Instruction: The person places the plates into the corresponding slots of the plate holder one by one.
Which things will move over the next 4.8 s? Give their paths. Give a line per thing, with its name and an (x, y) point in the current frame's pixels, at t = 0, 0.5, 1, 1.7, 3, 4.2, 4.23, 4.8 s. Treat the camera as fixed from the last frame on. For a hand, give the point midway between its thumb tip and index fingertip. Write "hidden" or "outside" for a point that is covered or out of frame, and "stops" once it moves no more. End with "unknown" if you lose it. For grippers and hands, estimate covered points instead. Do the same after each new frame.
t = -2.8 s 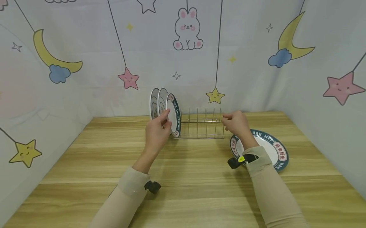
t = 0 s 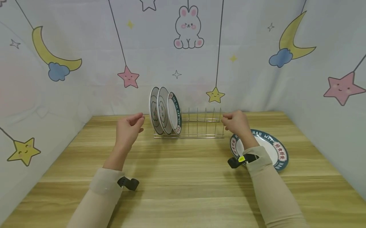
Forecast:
left hand: (141, 116) (142, 118) (145, 122) (149, 120) stops
right hand: (219, 117) (219, 117) (219, 117) (219, 117) (219, 118) (230, 128) (230, 129) (231, 137)

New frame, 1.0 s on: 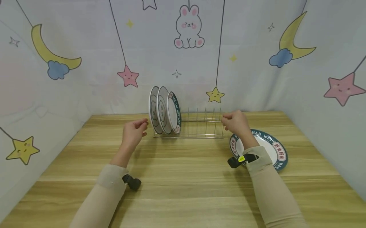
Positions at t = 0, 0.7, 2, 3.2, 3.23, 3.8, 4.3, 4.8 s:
right hand: (219, 117) (219, 117) (219, 118) (229, 128) (230, 129) (231, 137) (229, 142) (228, 143)

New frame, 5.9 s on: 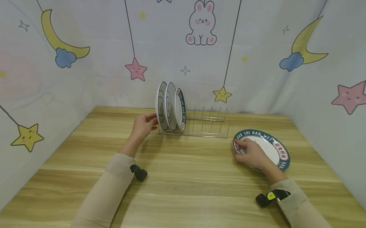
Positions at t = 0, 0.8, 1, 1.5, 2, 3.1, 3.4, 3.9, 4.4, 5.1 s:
large teal-rimmed plate: (261, 151) (260, 146) (261, 146) (262, 143) (255, 135) (253, 129) (248, 128) (247, 120) (243, 111) (218, 105)
right hand: (230, 147) (233, 148) (235, 146) (238, 141) (241, 136) (250, 116) (252, 113) (252, 107) (248, 98) (223, 91)

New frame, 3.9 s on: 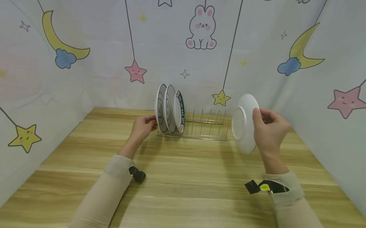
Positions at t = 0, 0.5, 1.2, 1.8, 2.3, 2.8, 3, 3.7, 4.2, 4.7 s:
large teal-rimmed plate: (246, 124) (242, 115) (218, 108) (205, 107) (198, 108) (195, 113) (195, 114) (193, 113) (188, 109) (189, 110)
right hand: (251, 110) (247, 102) (222, 95) (208, 93) (200, 96) (197, 101) (196, 103) (191, 104) (183, 114) (184, 113)

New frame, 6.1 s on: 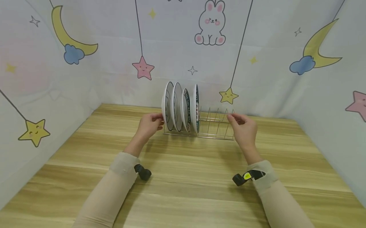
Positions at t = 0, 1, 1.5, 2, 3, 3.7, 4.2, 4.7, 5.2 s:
small teal-rimmed plate: (186, 110) (186, 110) (186, 110) (185, 111) (180, 113) (171, 111) (163, 110) (159, 110) (157, 110)
large teal-rimmed plate: (196, 108) (196, 108) (196, 108) (195, 109) (192, 113) (184, 114) (178, 112) (176, 112) (174, 112)
metal wire plate rack: (200, 125) (200, 125) (200, 124) (199, 126) (199, 131) (191, 133) (186, 134) (184, 134) (182, 134)
white plate with gray rings: (168, 106) (168, 106) (168, 106) (167, 107) (162, 106) (156, 104) (150, 104) (148, 103) (146, 103)
white plate with cartoon print: (177, 107) (177, 107) (177, 107) (176, 107) (171, 108) (164, 106) (158, 106) (155, 106) (153, 105)
left hand: (160, 117) (161, 117) (161, 117) (157, 119) (163, 129) (175, 134) (185, 137) (187, 135) (186, 133)
right hand: (225, 115) (233, 121) (232, 122) (231, 124) (226, 134) (216, 138) (207, 142) (202, 144) (200, 146)

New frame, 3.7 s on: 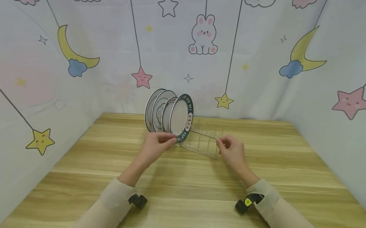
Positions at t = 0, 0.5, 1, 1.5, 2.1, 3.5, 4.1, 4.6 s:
small teal-rimmed plate: (169, 117) (161, 115) (157, 116) (155, 116) (154, 116) (152, 117) hidden hidden
large teal-rimmed plate: (181, 118) (175, 117) (173, 117) (172, 117) (171, 118) (171, 118) (172, 119) (179, 118)
metal wire plate rack: (188, 136) (183, 137) (181, 137) (180, 138) (179, 139) (179, 140) (180, 141) (184, 142)
white plate with gray rings: (154, 111) (149, 111) (147, 110) (145, 110) (144, 110) (144, 110) (148, 109) (159, 104)
white plate with cartoon print: (162, 112) (157, 112) (154, 112) (152, 111) (151, 112) (150, 112) (153, 111) (164, 106)
left hand: (173, 138) (183, 140) (185, 139) (184, 137) (183, 140) stops
right hand: (213, 141) (204, 145) (200, 147) (197, 148) (195, 151) (207, 138) (207, 141) (207, 147)

